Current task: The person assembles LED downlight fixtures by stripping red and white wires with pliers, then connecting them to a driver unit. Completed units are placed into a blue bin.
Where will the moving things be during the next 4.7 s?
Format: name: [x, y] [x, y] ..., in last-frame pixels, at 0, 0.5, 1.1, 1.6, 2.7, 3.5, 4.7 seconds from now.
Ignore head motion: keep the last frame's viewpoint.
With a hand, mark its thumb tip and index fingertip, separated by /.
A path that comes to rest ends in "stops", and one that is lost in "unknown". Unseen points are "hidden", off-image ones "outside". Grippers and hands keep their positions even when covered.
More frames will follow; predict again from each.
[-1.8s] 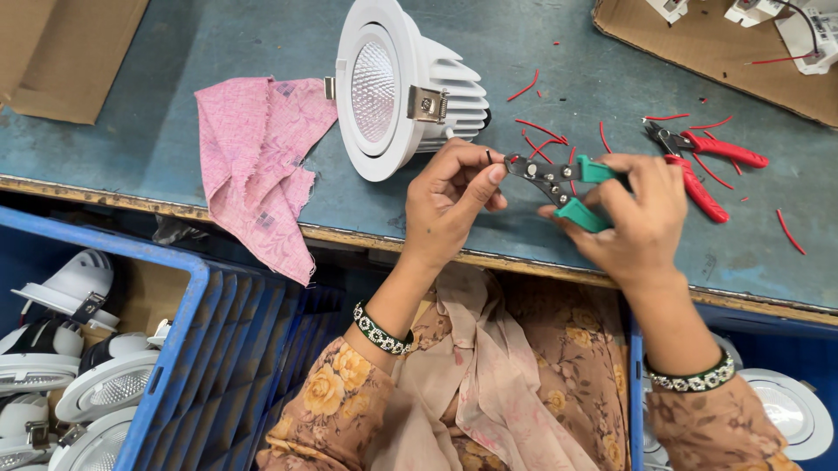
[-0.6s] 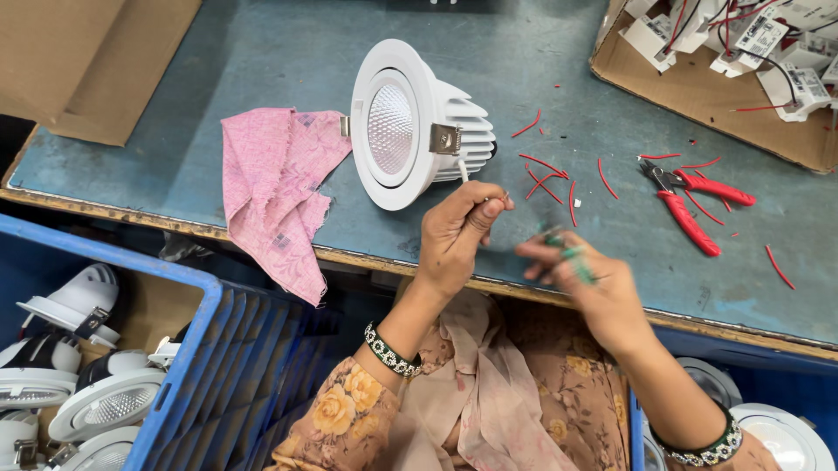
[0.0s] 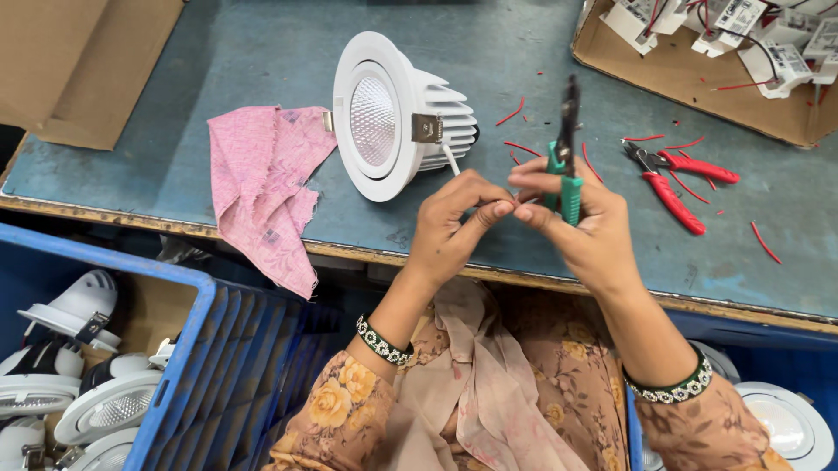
green-handled wire stripper: [567, 164] [565, 149] [702, 207] [513, 175] [696, 144] [538, 186] [551, 199]
left hand: [506, 206]/[508, 200] [491, 193]/[493, 187] [480, 191]/[477, 183] [478, 192]/[475, 184] [479, 197]/[478, 188] [478, 197]/[478, 191] [491, 200]/[491, 200]
right hand: [520, 213]/[519, 186] [514, 195]/[523, 186] [679, 192]/[649, 196] [554, 200]/[537, 178] [664, 158]/[669, 165] [556, 198]/[542, 172] [562, 200]/[579, 197]

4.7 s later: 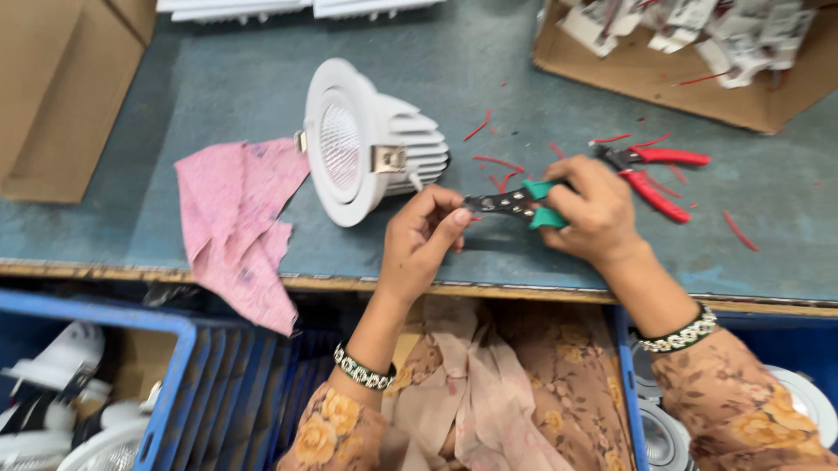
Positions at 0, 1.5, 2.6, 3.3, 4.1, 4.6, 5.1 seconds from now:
white finned LED downlight with cable: [367, 143] [372, 137] [378, 120] [382, 129] [369, 133] [390, 132] [378, 139]
green-handled wire stripper: [526, 204] [586, 179] stops
left hand: [467, 212]/[468, 212] [476, 212]/[481, 212] [478, 199]/[484, 200] [480, 207]/[478, 205] [484, 207]/[482, 196] [487, 211]/[480, 207] [488, 209]/[481, 205]
right hand: [537, 203]/[553, 199] [584, 207]/[612, 179] outside [498, 219]/[502, 201] [507, 202]/[511, 200] [696, 145]/[687, 142] [749, 79]/[768, 24]

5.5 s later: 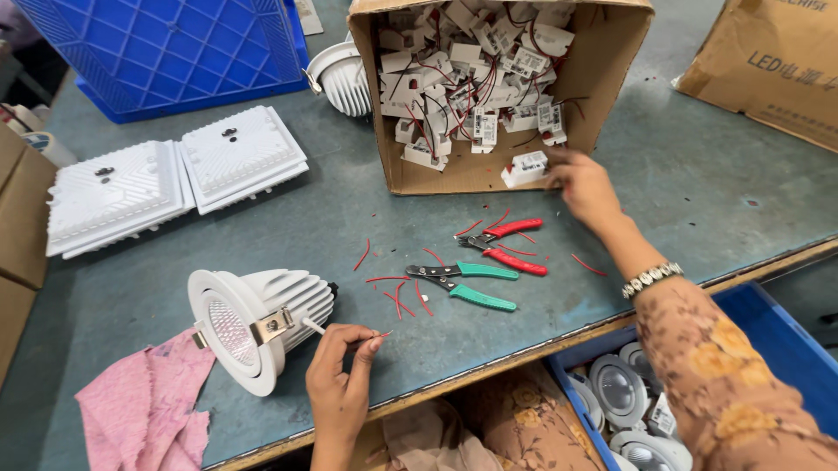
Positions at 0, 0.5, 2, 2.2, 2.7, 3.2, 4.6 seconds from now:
white LED driver with red and black leads: [526, 167] [524, 170] [458, 240] [428, 267] [401, 290] stops
right hand: [569, 188]/[550, 180] [502, 171]/[531, 155] [462, 239]/[461, 229] [451, 265]/[426, 249] [413, 313]/[405, 272] [406, 315]/[406, 272] [407, 319]/[407, 277]

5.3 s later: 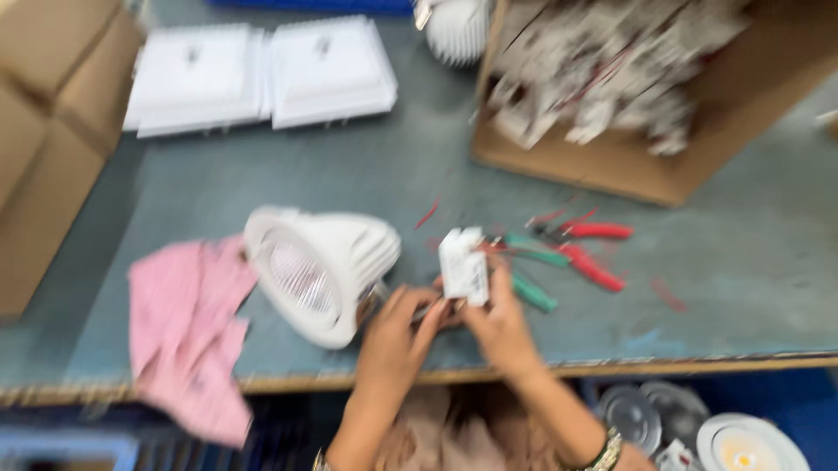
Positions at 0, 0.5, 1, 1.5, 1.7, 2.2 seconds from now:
white finned LED downlight with cable: [318, 270] [329, 247] [325, 254] [324, 256] [324, 250] [312, 269]
white LED driver with red and black leads: [463, 267] [473, 257] [466, 256] [472, 258] [472, 260] [488, 257]
left hand: [441, 307]/[435, 301] [444, 292]/[440, 286] [450, 300]/[442, 291] [454, 309]/[450, 297] [450, 305]/[451, 292] [456, 276]/[453, 270]
right hand: [461, 300]/[477, 250] [467, 289]/[483, 241] [464, 286]/[479, 239] [468, 294]/[480, 241] [466, 293]/[479, 242] [474, 281]/[483, 247]

